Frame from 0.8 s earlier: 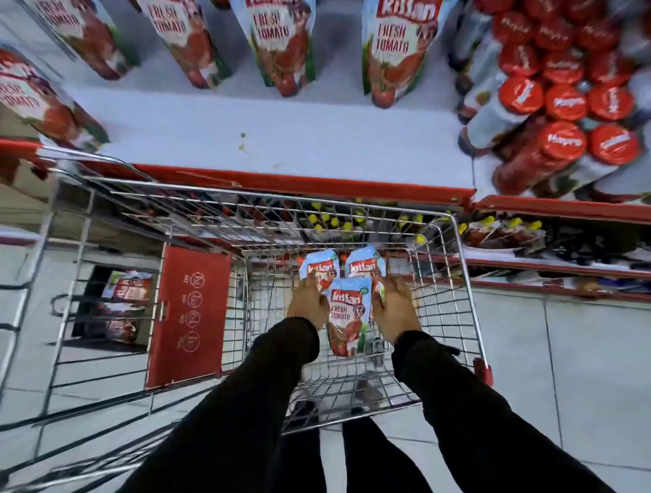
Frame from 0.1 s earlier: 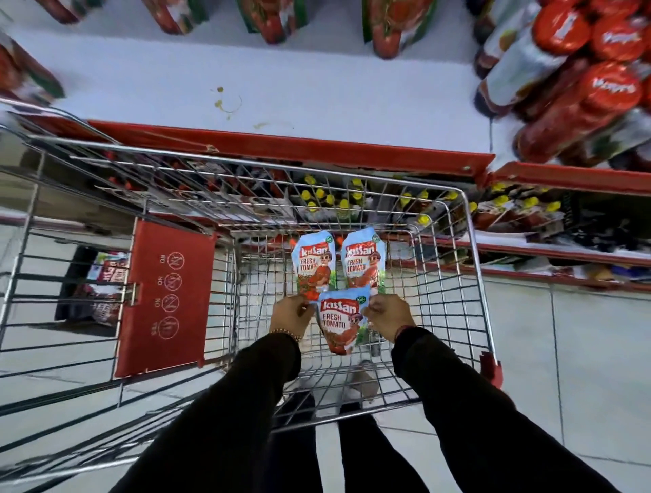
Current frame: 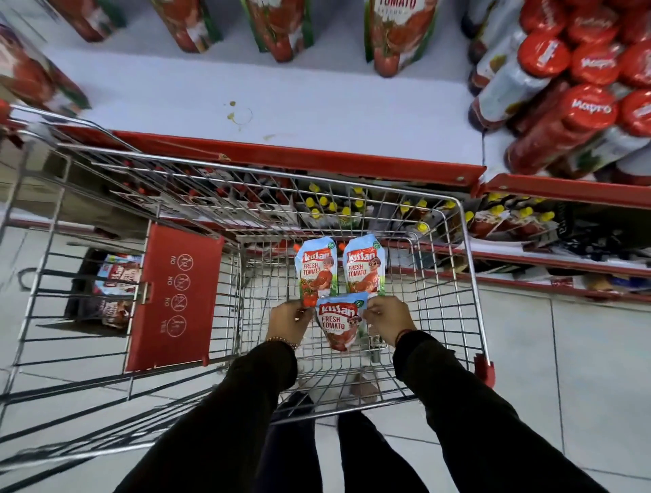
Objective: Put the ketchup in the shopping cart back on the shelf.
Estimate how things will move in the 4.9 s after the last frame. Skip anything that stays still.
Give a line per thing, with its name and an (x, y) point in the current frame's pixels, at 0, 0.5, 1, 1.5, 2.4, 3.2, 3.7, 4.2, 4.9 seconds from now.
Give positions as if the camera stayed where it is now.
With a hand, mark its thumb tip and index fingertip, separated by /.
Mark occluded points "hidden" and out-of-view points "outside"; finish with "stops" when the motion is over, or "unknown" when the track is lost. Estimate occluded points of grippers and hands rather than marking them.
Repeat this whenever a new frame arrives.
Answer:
Kissan ketchup pouch: (340, 321) (299, 260) (194, 86) (185, 101) (149, 96) stops
Kissan ketchup pouch: (316, 269) (316, 269) (316, 269) (316, 269) (316, 269) (317, 273) (313, 270) (295, 198) (265, 101)
left hand: (311, 311)/(309, 310) (231, 253)/(235, 248) (20, 1)/(40, 7) (54, 32)/(66, 33) (250, 235)/(255, 227) (299, 277)/(302, 277) (291, 276)/(292, 273) (243, 198)/(245, 192) (201, 91)/(202, 89)
right hand: (367, 311)/(367, 316) (317, 248)/(313, 246) outside (142, 37)/(146, 41) (319, 240)/(320, 233) (333, 265)/(335, 267) (338, 268)/(338, 268) (325, 200)/(325, 190) (294, 92)/(288, 79)

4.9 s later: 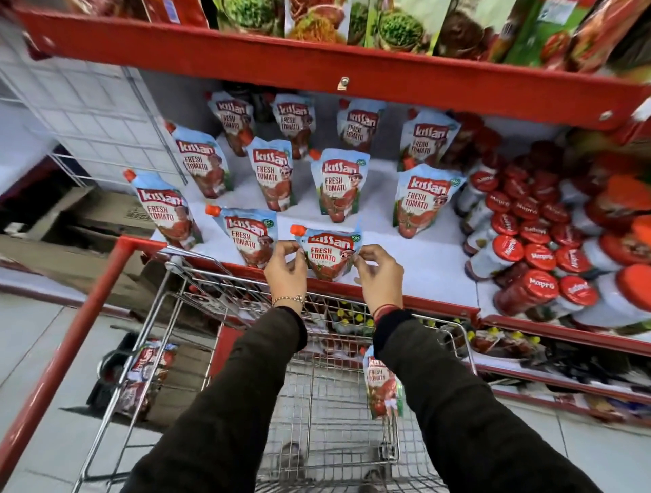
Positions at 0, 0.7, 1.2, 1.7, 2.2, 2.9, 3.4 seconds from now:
Kissan ketchup pouch: (381, 382) (381, 382) (384, 377) (385, 378) (390, 382) (424, 316) (433, 262)
left hand: (297, 252)/(297, 249) (332, 323)/(333, 315) (363, 382)/(362, 374) (369, 380)/(367, 378) (369, 380)/(368, 381) (387, 314)/(382, 306) (398, 253)/(396, 250)
right hand: (357, 258)/(355, 253) (383, 325)/(384, 322) (403, 382)/(405, 379) (407, 382)/(405, 381) (413, 390)/(411, 390) (451, 329)/(452, 326) (456, 274)/(454, 272)

